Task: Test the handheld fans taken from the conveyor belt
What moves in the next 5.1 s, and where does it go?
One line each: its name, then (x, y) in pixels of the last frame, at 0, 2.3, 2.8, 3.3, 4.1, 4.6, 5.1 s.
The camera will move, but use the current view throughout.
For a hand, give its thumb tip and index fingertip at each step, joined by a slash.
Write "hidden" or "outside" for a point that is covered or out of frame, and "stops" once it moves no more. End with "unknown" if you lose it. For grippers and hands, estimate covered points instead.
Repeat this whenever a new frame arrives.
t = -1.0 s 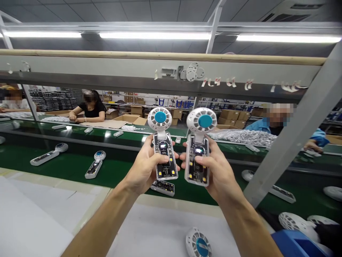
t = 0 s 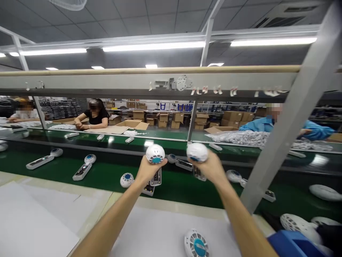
white handheld fan with blue hub: (156, 164) (64, 169) stops
white handheld fan with blue hub: (198, 161) hidden hidden (187, 179) hidden hidden hidden
white handheld fan with blue hub: hidden hidden (150, 157) (158, 157) (161, 156) (158, 151) (157, 152)
white handheld fan with blue hub: hidden (195, 145) (206, 141) (199, 146) (192, 152) stops
right hand: (190, 160)/(194, 156) (195, 153)/(191, 151) (201, 153)/(201, 142) (197, 161)/(196, 145) (185, 161)/(190, 141) (184, 164)/(188, 139) (187, 165)/(188, 138)

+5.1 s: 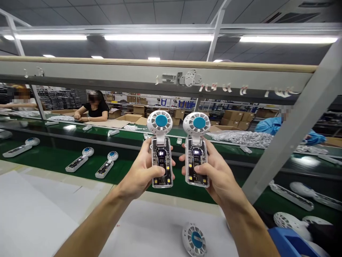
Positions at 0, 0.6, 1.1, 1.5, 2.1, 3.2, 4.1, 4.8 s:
white handheld fan with blue hub: (161, 149) (155, 150) (152, 149) (134, 149) (145, 155) (70, 154) stops
white handheld fan with blue hub: (197, 149) (195, 151) (200, 152) (207, 155) (214, 158) (190, 180) stops
white handheld fan with blue hub: hidden hidden hidden hidden (122, 162) (110, 158) (159, 138) (164, 141)
white handheld fan with blue hub: hidden hidden hidden (193, 182) (193, 182) (171, 176) (225, 155) (205, 149)
left hand: (170, 167)/(163, 143) (167, 162)/(162, 144) (167, 159)/(162, 144) (150, 147)/(139, 144) (157, 153)/(152, 152) (120, 156)/(116, 155) (167, 152)/(165, 137) (169, 157)/(162, 130)
right hand: (192, 164)/(193, 136) (190, 161)/(193, 136) (195, 156)/(191, 139) unknown

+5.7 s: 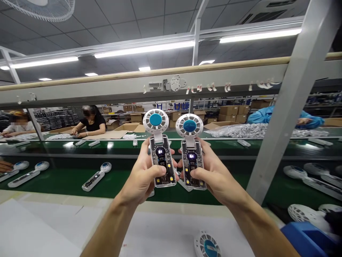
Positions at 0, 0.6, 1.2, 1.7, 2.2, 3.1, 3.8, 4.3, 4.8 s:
white handheld fan with blue hub: (160, 148) (157, 148) (151, 156) (106, 157) (127, 154) (134, 157) (132, 177) stops
white handheld fan with blue hub: (192, 151) (185, 150) (178, 166) (189, 171) (193, 172) (160, 180) stops
white handheld fan with blue hub: hidden hidden hidden (142, 180) (142, 180) (142, 180) (115, 171) (120, 162) (167, 140)
white handheld fan with blue hub: hidden hidden (168, 177) (168, 177) (168, 177) (152, 173) (210, 150) (207, 146) (205, 144)
left hand: (171, 165)/(160, 139) (166, 159)/(159, 140) (166, 150)/(160, 147) (126, 144)/(121, 148) (141, 147)/(136, 148) (143, 154)/(141, 151) (133, 167)/(128, 164) (126, 156)/(127, 159) (165, 153)/(162, 138)
right hand: (189, 168)/(190, 135) (189, 162)/(189, 137) (191, 156)/(192, 150) unknown

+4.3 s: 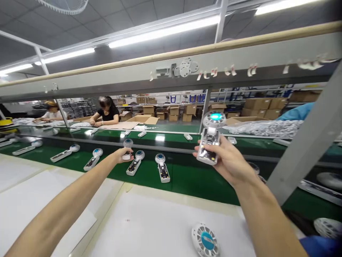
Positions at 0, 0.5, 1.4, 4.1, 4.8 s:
white handheld fan with blue hub: (127, 149) (154, 121) (140, 126) (124, 140) (98, 157)
white handheld fan with blue hub: (211, 138) hidden (165, 129) (197, 152) (141, 166)
white handheld fan with blue hub: hidden hidden hidden (166, 167) (159, 166)
left hand: (135, 145)/(135, 148) (168, 144)/(168, 129) (169, 148)/(161, 125) (146, 140)/(142, 137) (145, 161)/(142, 160)
right hand: (202, 146)/(207, 135) (201, 150)/(203, 130) (193, 154)/(198, 127) (190, 149)/(194, 148) (152, 172)/(156, 170)

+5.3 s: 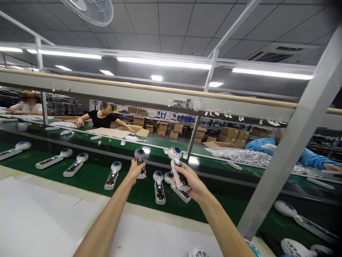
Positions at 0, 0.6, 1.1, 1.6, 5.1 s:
white handheld fan with blue hub: (140, 163) (174, 156) (175, 157) (174, 155) (133, 234)
white handheld fan with blue hub: (178, 168) (202, 162) (202, 164) (200, 164) hidden
left hand: (146, 161)/(144, 160) (180, 170)/(170, 145) (181, 170)/(174, 148) (181, 169)/(172, 148) (117, 158)/(115, 159)
right hand: (173, 166)/(175, 163) (198, 171)/(202, 149) (197, 172)/(200, 150) (196, 178)/(199, 150) (122, 181)/(126, 177)

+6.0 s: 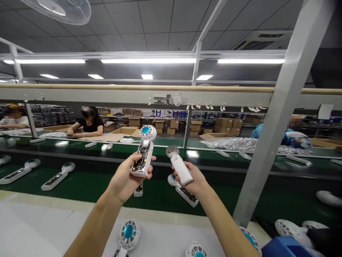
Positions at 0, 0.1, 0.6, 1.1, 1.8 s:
white handheld fan with blue hub: (144, 151) (146, 152) (151, 154) (155, 155) (156, 156)
white handheld fan with blue hub: (179, 166) (181, 164) (179, 163) (182, 157) (182, 159)
left hand: (142, 155)/(149, 152) (144, 156)/(152, 152) (156, 165)/(150, 151) (161, 167)/(154, 148) (161, 168)/(156, 150)
right hand: (181, 162)/(173, 161) (184, 160)/(176, 160) (177, 169)/(175, 159) (177, 166)/(181, 143) (179, 167)/(179, 145)

